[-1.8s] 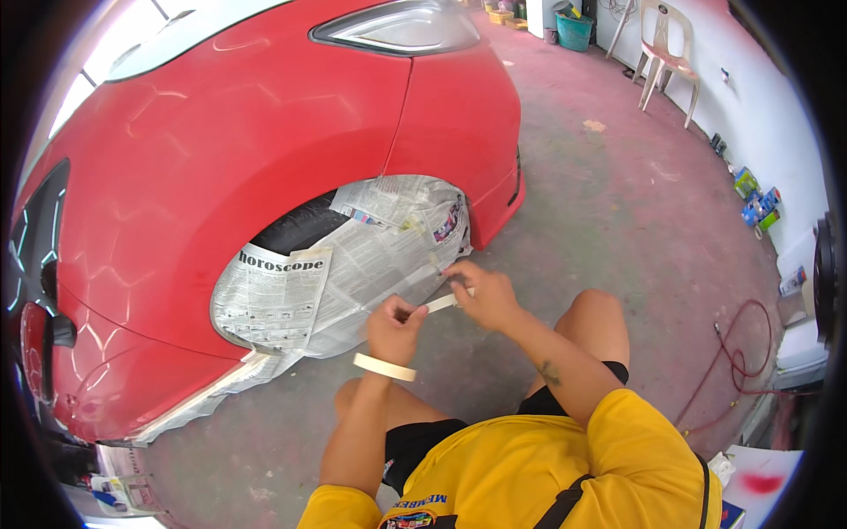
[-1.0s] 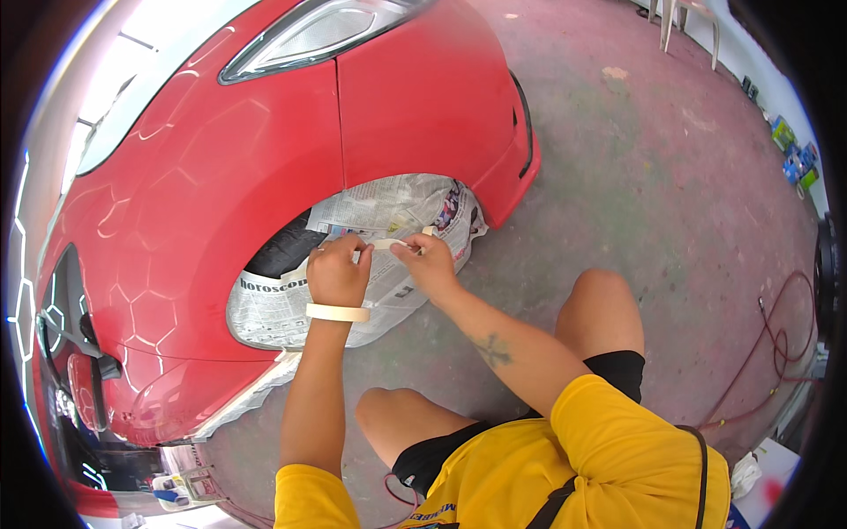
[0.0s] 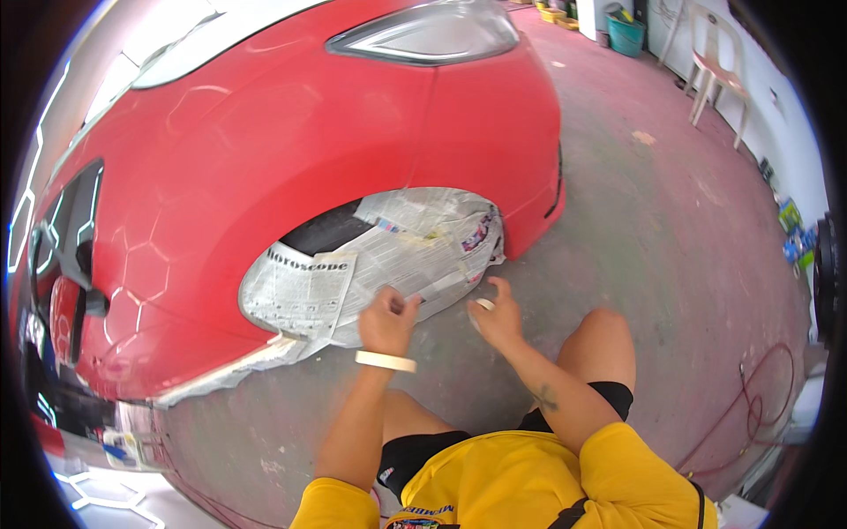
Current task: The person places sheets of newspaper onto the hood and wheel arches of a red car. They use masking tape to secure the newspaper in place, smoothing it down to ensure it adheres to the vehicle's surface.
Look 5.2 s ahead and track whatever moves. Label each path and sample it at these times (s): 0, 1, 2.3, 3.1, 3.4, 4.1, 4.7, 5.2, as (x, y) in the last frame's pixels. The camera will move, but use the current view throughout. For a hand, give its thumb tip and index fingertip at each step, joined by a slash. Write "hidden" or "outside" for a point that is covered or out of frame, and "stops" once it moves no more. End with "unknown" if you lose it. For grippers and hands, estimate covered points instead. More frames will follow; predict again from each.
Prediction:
masking tape roll: (484, 305) (486, 324) (518, 275) (488, 342) (493, 354) (523, 320) (567, 182) (559, 191)
short masking tape strip: hidden hidden hidden hidden hidden (506, 327) (518, 207) (525, 220)
left hand: (415, 298)/(400, 308) (381, 220)/(362, 203) (500, 295)/(494, 279) (490, 356)/(481, 344) (485, 353)/(484, 349) (498, 331)/(492, 332) (513, 222)/(514, 222) (522, 227)/(523, 226)
right hand: (468, 304)/(490, 277) (478, 333)/(485, 294) (518, 301)/(514, 286) (494, 357)/(482, 342) (500, 367)/(487, 358) (515, 317)/(512, 304) (523, 211)/(533, 201) (523, 209)/(531, 203)

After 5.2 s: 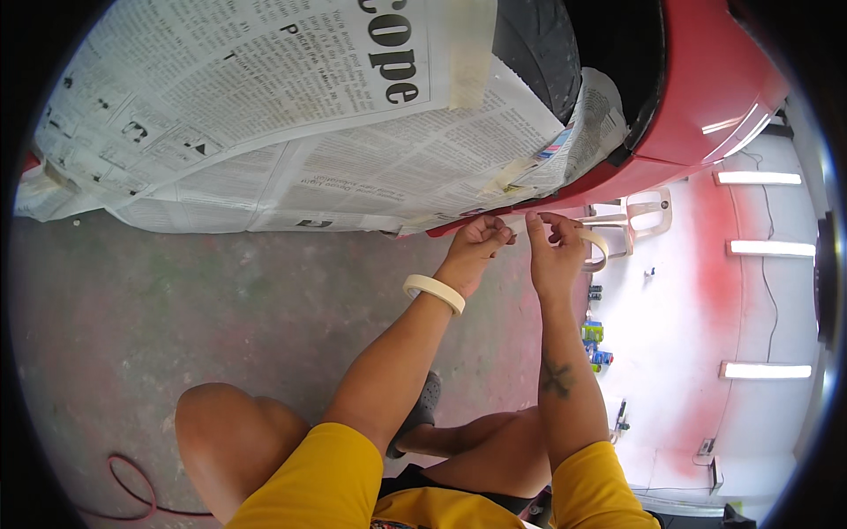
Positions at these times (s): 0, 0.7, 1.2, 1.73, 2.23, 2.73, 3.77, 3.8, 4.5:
masking tape roll: (592, 250) (595, 238) (593, 239) (607, 291) (598, 360) (594, 361) (590, 350) stops
left hand: (508, 230)/(506, 226) (514, 199)/(508, 190) (516, 201)/(507, 194) (501, 212)/(496, 207) (520, 221)/(510, 202) (524, 230)/(508, 197) (511, 247)/(509, 197) (507, 249)/(508, 199) (500, 236)/(505, 198)
right hand: (533, 219)/(542, 220) (531, 207)/(537, 202) (530, 208)/(536, 205) (552, 256)/(568, 248) (549, 341)/(565, 329) (542, 346)/(559, 331) (537, 342)/(552, 324) stops

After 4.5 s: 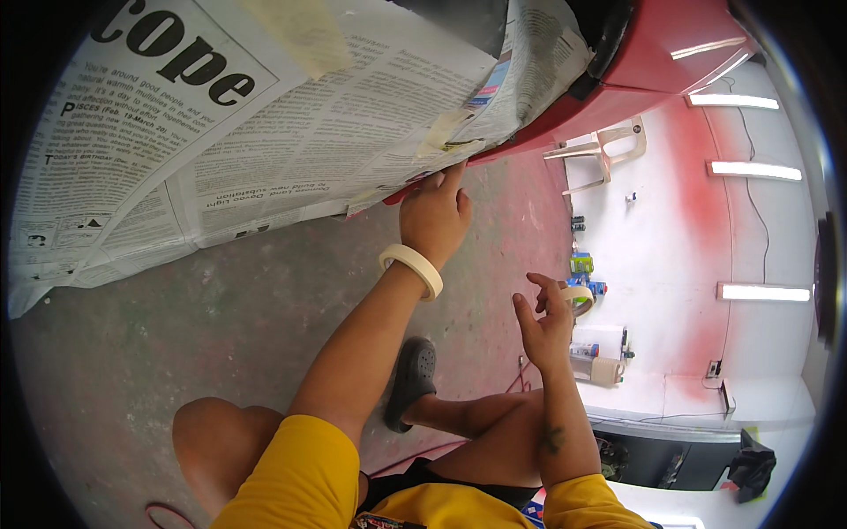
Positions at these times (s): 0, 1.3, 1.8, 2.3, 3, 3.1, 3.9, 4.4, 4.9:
masking tape roll: (576, 300) (533, 279) (524, 253) (572, 309) (521, 323) (557, 345) (619, 316) (709, 446) hidden
left hand: (462, 192)/(460, 151) (470, 193)/(462, 172) (602, 144)/(535, 44) unknown
right hand: (517, 300)/(530, 278) (523, 305)/(528, 280) (515, 285)/(522, 269) (566, 324)/(585, 283) (524, 342)/(519, 313) (559, 364)/(554, 341) (618, 334)/(615, 325) (699, 460)/(695, 458) unknown

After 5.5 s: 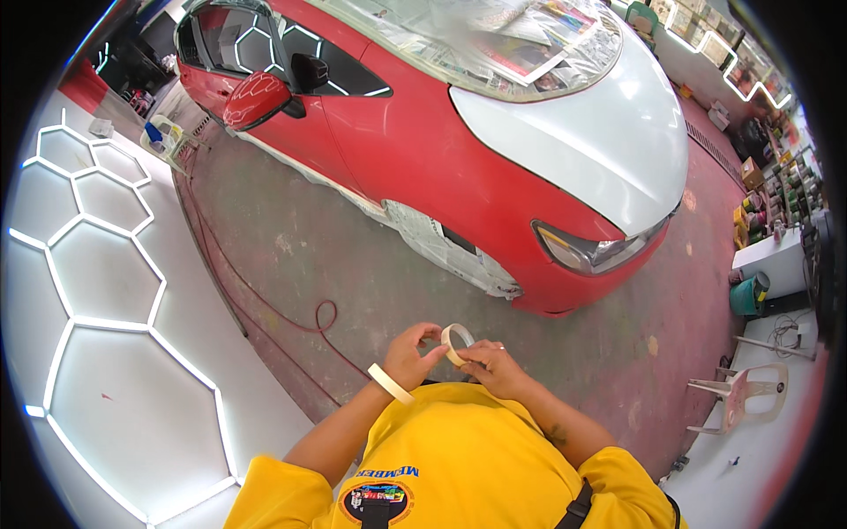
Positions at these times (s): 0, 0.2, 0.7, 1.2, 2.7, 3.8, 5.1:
masking tape roll: (457, 344) (441, 338) (393, 305) (442, 288) (456, 251) (219, 330) (301, 509)
short masking tape strip: hidden hidden (375, 302) (418, 274) (433, 237) hidden hidden
left hand: (446, 352)/(441, 332) (423, 336)/(424, 328) (361, 303)/(357, 302) (409, 269)/(404, 268) (430, 235)/(428, 238) (107, 295)/(117, 291) unknown
right hand: (463, 369)/(455, 356) (447, 362)/(437, 347) (387, 304)/(391, 287) (418, 278)/(424, 274) (436, 238)/(442, 242) (180, 415)/(193, 394) outside

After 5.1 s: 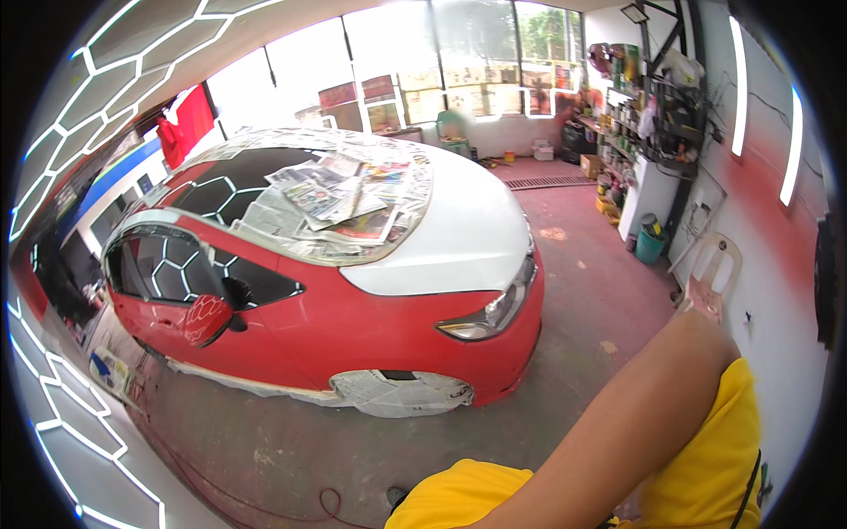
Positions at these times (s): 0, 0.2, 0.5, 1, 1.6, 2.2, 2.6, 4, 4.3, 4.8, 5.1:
masking tape roll: (353, 508) (385, 519) (521, 433) (405, 498) (419, 450) (429, 413) hidden (537, 406) (545, 365) (553, 302) (499, 256)
folded newspaper sheet with colorful ad: (322, 197) (322, 197) (322, 197) (322, 197) (322, 197) (322, 197) (322, 197) (297, 201) (296, 199) (304, 153) (376, 222)
right hand: outside outside (535, 482)/(526, 472) outside outside (450, 471)/(427, 463) (565, 510)/(568, 508) (530, 410)/(536, 394) (550, 420)/(551, 409) (549, 301)/(545, 299) (493, 254)/(483, 254)

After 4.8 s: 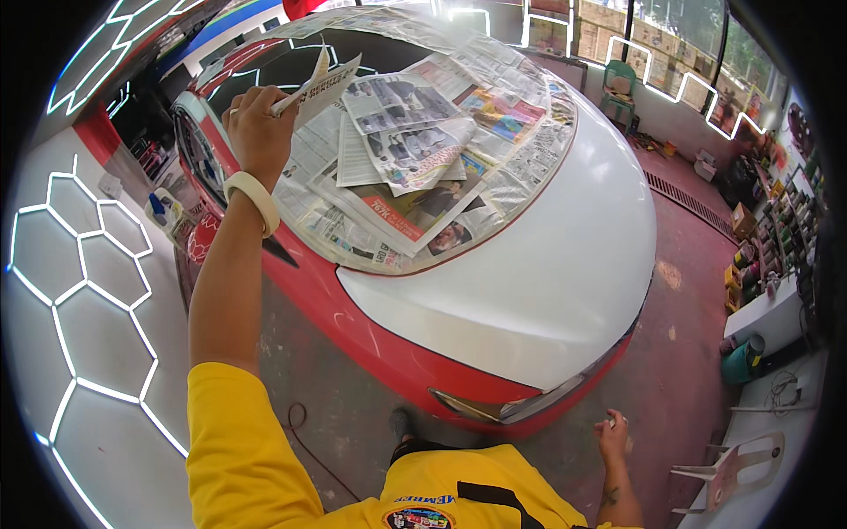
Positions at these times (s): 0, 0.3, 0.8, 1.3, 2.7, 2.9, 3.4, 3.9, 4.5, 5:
masking tape roll: (610, 423) (584, 383) (459, 487) (437, 523) (629, 285) (628, 271) (629, 296) (618, 286) (608, 293) (598, 300)
folded newspaper sheet with colorful ad: (318, 83) (379, 340) (362, 524) outside (546, 316) (540, 310) (559, 308) (567, 303) stops
left hand: (294, 102)/(284, 102) (427, 326)/(408, 328) outside outside (486, 294)/(485, 268) (552, 326)/(553, 294) (530, 328)/(511, 287) (482, 305)/(463, 271) (613, 316)/(606, 293) (602, 316)/(596, 303)
right hand: (607, 420)/(608, 411) (575, 383)/(572, 355) outside/(432, 501) outside (600, 300)/(605, 299) (600, 293)/(606, 291) (595, 313)/(597, 287) (610, 305)/(608, 271) (605, 322)/(610, 270) (597, 325)/(596, 274)

